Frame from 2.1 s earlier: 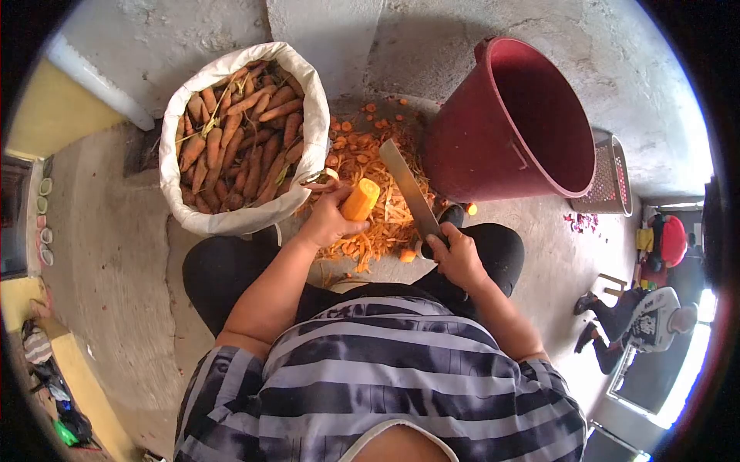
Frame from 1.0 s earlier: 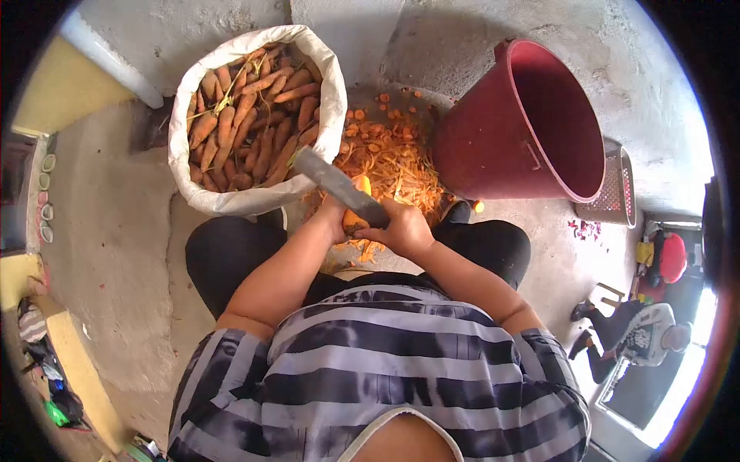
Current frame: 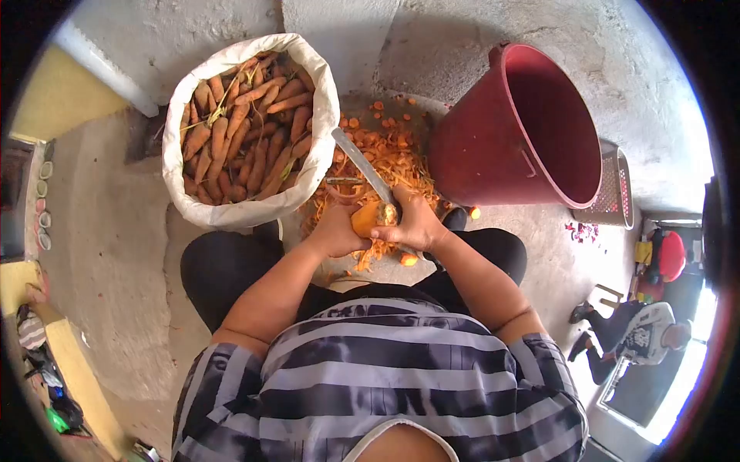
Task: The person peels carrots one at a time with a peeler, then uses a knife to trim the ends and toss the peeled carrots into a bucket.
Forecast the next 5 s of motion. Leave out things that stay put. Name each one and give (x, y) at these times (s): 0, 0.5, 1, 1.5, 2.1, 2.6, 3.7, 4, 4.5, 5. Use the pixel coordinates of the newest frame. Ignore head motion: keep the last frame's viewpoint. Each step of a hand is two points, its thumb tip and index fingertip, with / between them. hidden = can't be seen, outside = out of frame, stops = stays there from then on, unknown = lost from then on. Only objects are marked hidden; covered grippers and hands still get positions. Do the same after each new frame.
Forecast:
large knife with black handle: (380, 188) (375, 190) (376, 191) (409, 204) (553, 181) (524, 266) (513, 255) stops
peach plastic Y-peeler: (342, 193) (338, 197) (332, 198) (331, 201) (311, 185) (264, 165) (381, 175) (429, 157) (409, 170) (413, 147)
thick peeled carrot: (370, 218) (369, 215) (363, 209) (360, 209) (553, 109) hidden hidden hidden hidden hidden
tapered carrot with short stem: hidden hidden hidden hidden hidden (280, 163) (338, 183) (341, 183) (346, 192) (354, 207)
left hand: (369, 244)/(367, 219) (366, 242)/(357, 217) (358, 234)/(338, 209) (362, 238)/(345, 204) (348, 188)/(341, 196) (265, 181)/(267, 149) (335, 171)/(349, 174) (340, 167)/(350, 177) (340, 179)/(357, 186) (353, 189)/(371, 197)
right hand: (374, 236)/(392, 192) (371, 224)/(392, 202) (373, 209)/(389, 211) (422, 174)/(393, 206) (588, 149)/(559, 133) (503, 274)/(528, 275) (379, 188)/(370, 195) (433, 167)/(426, 169) (431, 154)/(431, 151) (432, 131)/(426, 133)

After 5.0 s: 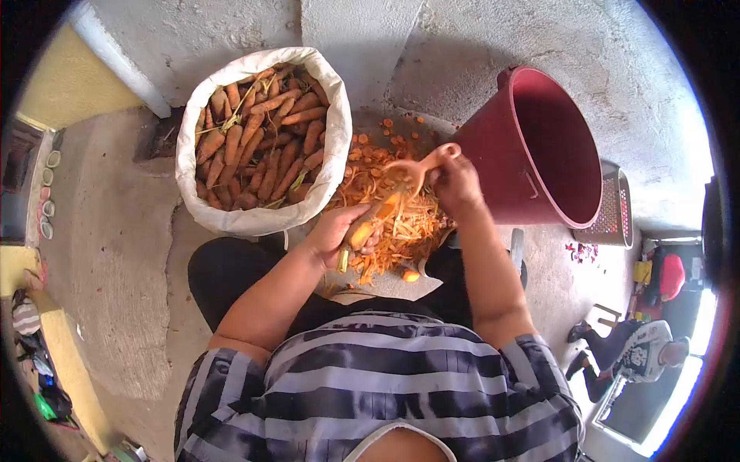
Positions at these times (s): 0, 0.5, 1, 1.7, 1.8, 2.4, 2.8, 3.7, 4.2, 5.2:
peach plastic Y-peeler: (424, 166) (389, 199) (424, 174) (430, 170) (393, 203) (444, 168) (405, 185) (385, 213) (471, 173) (463, 165)
tapered carrot with short stem: (368, 222) (362, 228) (372, 214) (372, 218) (369, 221) (373, 214) (376, 230) (368, 236) (384, 217) (378, 219)
right hand: (443, 152)/(437, 154) (410, 178)/(407, 179) (444, 158)/(443, 159) (448, 156)/(449, 158) (412, 178)/(409, 180) (464, 158)/(462, 159) (417, 168)/(415, 168) (405, 189)/(399, 192) (483, 165)/(484, 168) (479, 153)/(477, 158)

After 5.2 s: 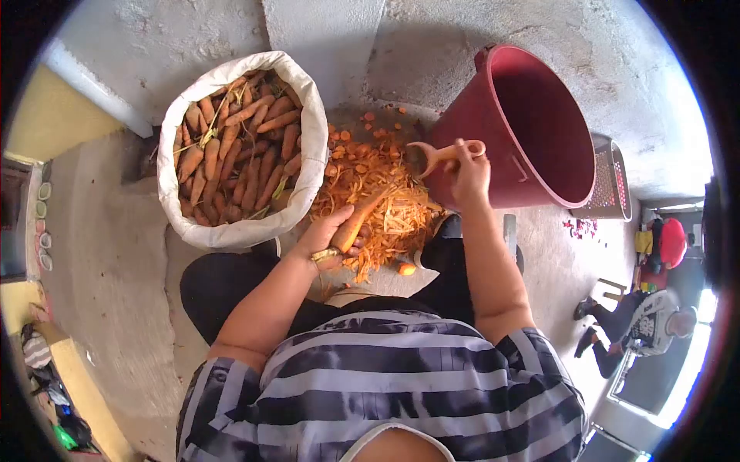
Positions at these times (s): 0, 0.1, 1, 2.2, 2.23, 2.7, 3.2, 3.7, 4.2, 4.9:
peach plastic Y-peeler: (443, 155) (406, 177) (458, 160) (408, 176) (423, 172) (362, 216) (432, 175) (451, 173) (391, 186) (430, 168)
tapered carrot with short stem: (357, 221) (358, 221) (356, 221) (356, 226) (356, 225) (347, 235) (349, 224) (353, 223) (352, 232) (360, 224)
right hand: (458, 141)/(457, 146) (421, 160)/(421, 165) (468, 149)/(470, 151) (424, 161)/(424, 162) (437, 161)/(437, 163) (379, 194)/(376, 197) (449, 162)/(450, 165) (459, 163)/(462, 165) (403, 167)/(403, 169) (440, 155)/(442, 157)

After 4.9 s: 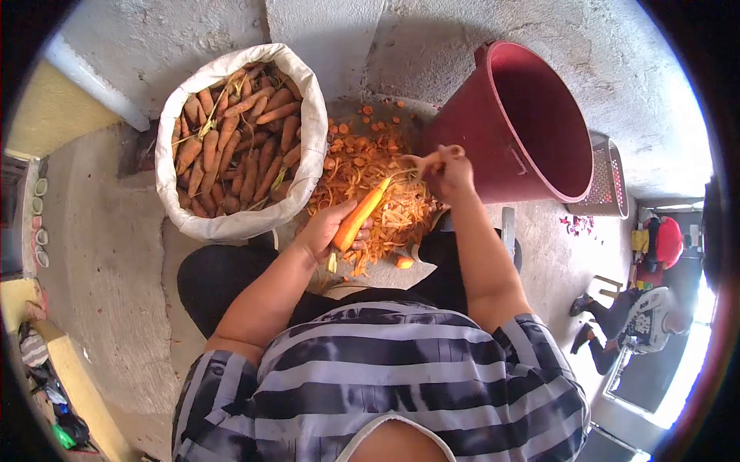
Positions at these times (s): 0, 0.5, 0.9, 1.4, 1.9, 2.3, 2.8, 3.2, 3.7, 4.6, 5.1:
large knife with black handle: (508, 243) (508, 243) (508, 243) (510, 266) (429, 201) (402, 196) (344, 195) (377, 173) (371, 178) (372, 203) (372, 207)
peach plastic Y-peeler: (430, 159) (439, 163) (371, 241) (352, 208) (342, 204) (327, 187) (323, 190) (320, 192) (344, 199) (330, 187) (329, 185)
tapered carrot with short stem: (361, 214) (361, 213) (373, 214) (375, 205) (367, 205) (345, 207) (346, 215) (352, 198) (360, 214) (352, 206) (351, 206)
left hand: (352, 199)/(371, 207) (361, 209)/(377, 207) (373, 221)/(386, 220) (374, 229)/(375, 214) (368, 225)/(355, 224) (348, 188)/(351, 200) (348, 195)/(358, 199) (344, 184)/(353, 193) (365, 227)/(354, 218) (342, 215)/(329, 206) (333, 209)/(327, 210)
right hand: (440, 147)/(442, 149) (451, 150)/(449, 155) (382, 262)/(380, 246) (498, 285)/(517, 283) (437, 245)/(441, 232) (409, 224)/(421, 217) (354, 241)/(379, 213) (365, 206)/(383, 195) (367, 228)/(386, 187) (368, 193)/(372, 227) (365, 194)/(368, 230)

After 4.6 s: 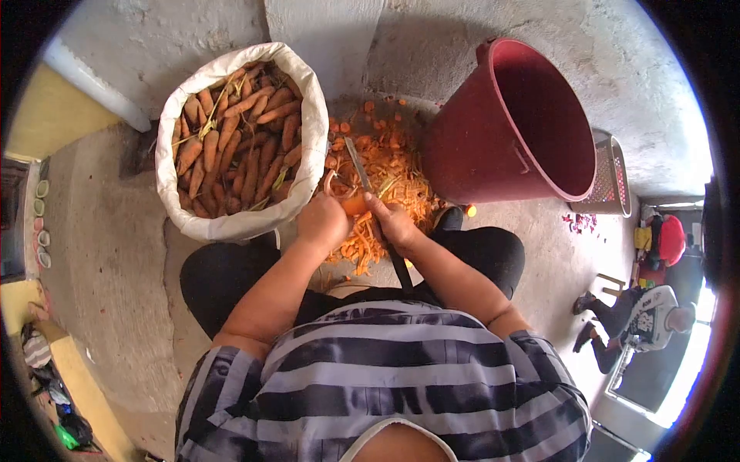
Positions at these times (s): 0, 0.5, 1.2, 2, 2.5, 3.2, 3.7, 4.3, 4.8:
large knife with black handle: (372, 203) (373, 208) (397, 230) (534, 207) (514, 263) (519, 268) stops
peach plastic Y-peeler: (331, 187) (330, 185) (336, 198) (232, 163) (234, 166) (295, 154) (383, 196) (411, 188) (414, 173)
carrot with green stalks and long root: hidden hidden hidden hidden hidden (317, 159) (383, 206) (336, 187) (346, 190)
left hand: (343, 215)/(330, 206) (334, 209)/(328, 210) (354, 230)/(341, 227) (249, 178)/(240, 174) (246, 175)/(239, 177) (308, 158)/(320, 148) (380, 218)/(389, 198) (332, 187)/(346, 192) (337, 184)/(356, 196)
right hand: (369, 193)/(374, 227) (367, 194)/(369, 230) (387, 191)/(380, 217) (514, 230)/(537, 218) (502, 277)/(528, 266) (383, 223)/(380, 215) (373, 212)/(357, 214) (413, 206)/(410, 195) (438, 163)/(434, 163)

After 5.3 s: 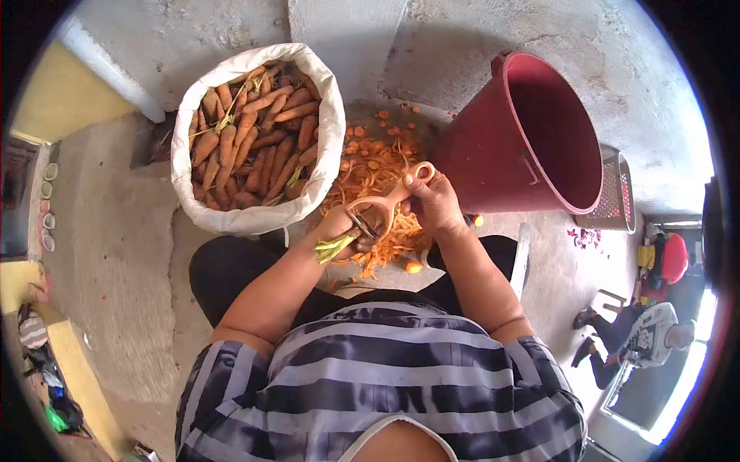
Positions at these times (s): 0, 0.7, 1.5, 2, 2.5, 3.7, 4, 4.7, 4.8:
peach plastic Y-peeler: (393, 198) (394, 209) (419, 189) (401, 207) (467, 182) (450, 180) (422, 188) (445, 188) (405, 203)
right hand: (407, 176)/(410, 179) (409, 191)/(409, 190) (433, 170)/(436, 175) (413, 186)/(417, 191) (478, 167)/(481, 176) (456, 163)/(462, 172) (433, 166)/(442, 177) (456, 167)/(462, 177) (416, 179)/(423, 185)

